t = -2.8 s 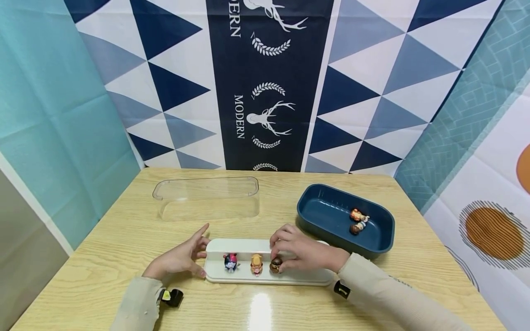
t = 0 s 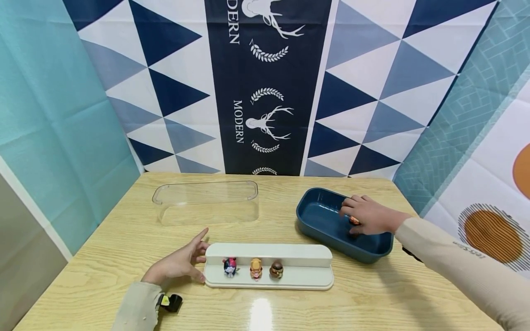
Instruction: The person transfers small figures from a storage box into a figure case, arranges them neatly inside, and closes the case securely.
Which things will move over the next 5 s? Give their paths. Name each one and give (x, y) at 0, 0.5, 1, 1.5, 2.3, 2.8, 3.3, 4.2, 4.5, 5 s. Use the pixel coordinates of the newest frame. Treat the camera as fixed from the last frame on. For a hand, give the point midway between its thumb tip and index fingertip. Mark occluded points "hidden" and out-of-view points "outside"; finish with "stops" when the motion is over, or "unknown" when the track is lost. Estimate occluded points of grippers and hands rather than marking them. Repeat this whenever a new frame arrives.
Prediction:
brown-haired figure in cream and blue: (355, 231) (355, 231) (354, 232) (354, 223) (342, 207) (337, 205) (332, 204) (325, 205) (322, 208) (317, 212)
right hand: (353, 225) (359, 232) (360, 235) (359, 226) (346, 205) (343, 198) (340, 195) (335, 197) (330, 202) (326, 207)

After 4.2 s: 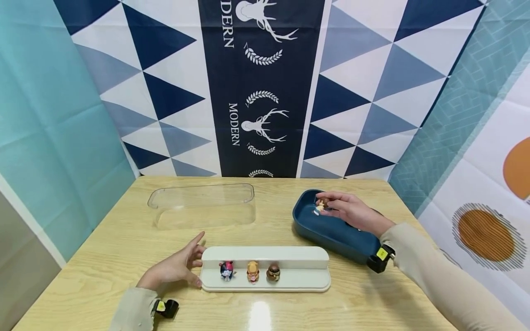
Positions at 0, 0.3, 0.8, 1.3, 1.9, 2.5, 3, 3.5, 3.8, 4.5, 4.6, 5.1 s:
brown-haired figure in cream and blue: (320, 206) (317, 210) (313, 214) (308, 220) (303, 228) (297, 243) (294, 254) (289, 262) (288, 266) stops
right hand: (331, 199) (325, 203) (321, 208) (316, 211) (312, 220) (306, 234) (303, 244) (297, 253) (296, 259) (297, 263) (296, 265) (297, 268)

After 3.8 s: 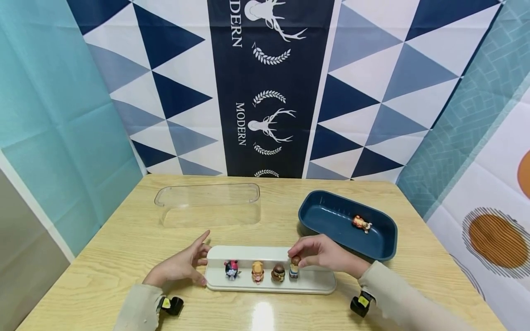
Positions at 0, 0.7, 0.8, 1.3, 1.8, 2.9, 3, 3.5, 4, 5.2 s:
right hand: (302, 261) (303, 265) (302, 266) (303, 269) (303, 271) (326, 242) (329, 237) (346, 223) (359, 223) (365, 228)

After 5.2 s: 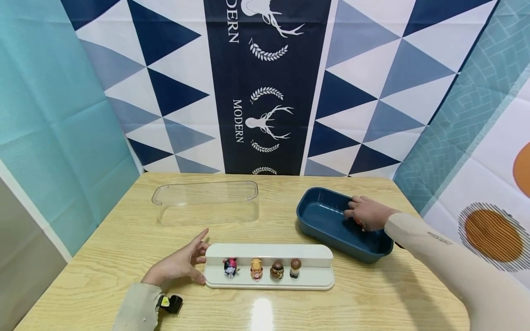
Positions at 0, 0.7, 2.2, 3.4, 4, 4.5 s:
orange tiger figure: hidden (350, 202) (337, 203) (323, 232) (318, 247) (317, 264)
right hand: (363, 225) (353, 206) (349, 197) (337, 226) (331, 243) (330, 260)

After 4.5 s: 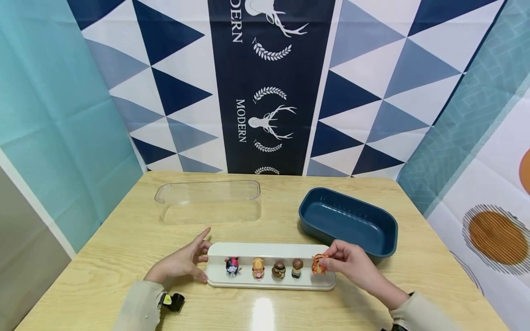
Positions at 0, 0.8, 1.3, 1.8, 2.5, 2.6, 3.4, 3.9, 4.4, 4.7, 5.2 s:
left hand: (216, 251) (215, 251) (215, 252) (215, 252) (216, 251) (216, 251) (216, 251) (214, 252) (213, 253) (215, 252) (212, 237)
right hand: (332, 260) (327, 272) (325, 268) (325, 268) (337, 264) (339, 265) (341, 268) (340, 272) stops

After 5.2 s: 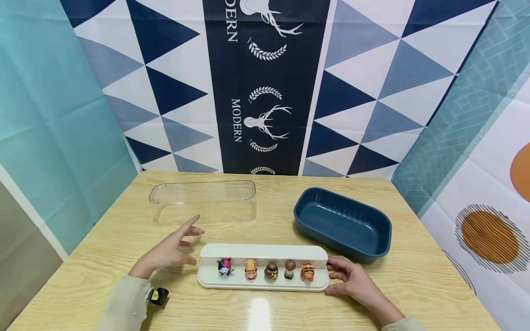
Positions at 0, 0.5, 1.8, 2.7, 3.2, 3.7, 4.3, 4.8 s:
clear plastic case cover: (204, 201) (204, 201) (205, 203) (205, 193) (220, 190) (237, 207) (258, 225) (265, 237)
left hand: (206, 238) (188, 206) (175, 198) (176, 194) (186, 189) (198, 200) (216, 216) (222, 226)

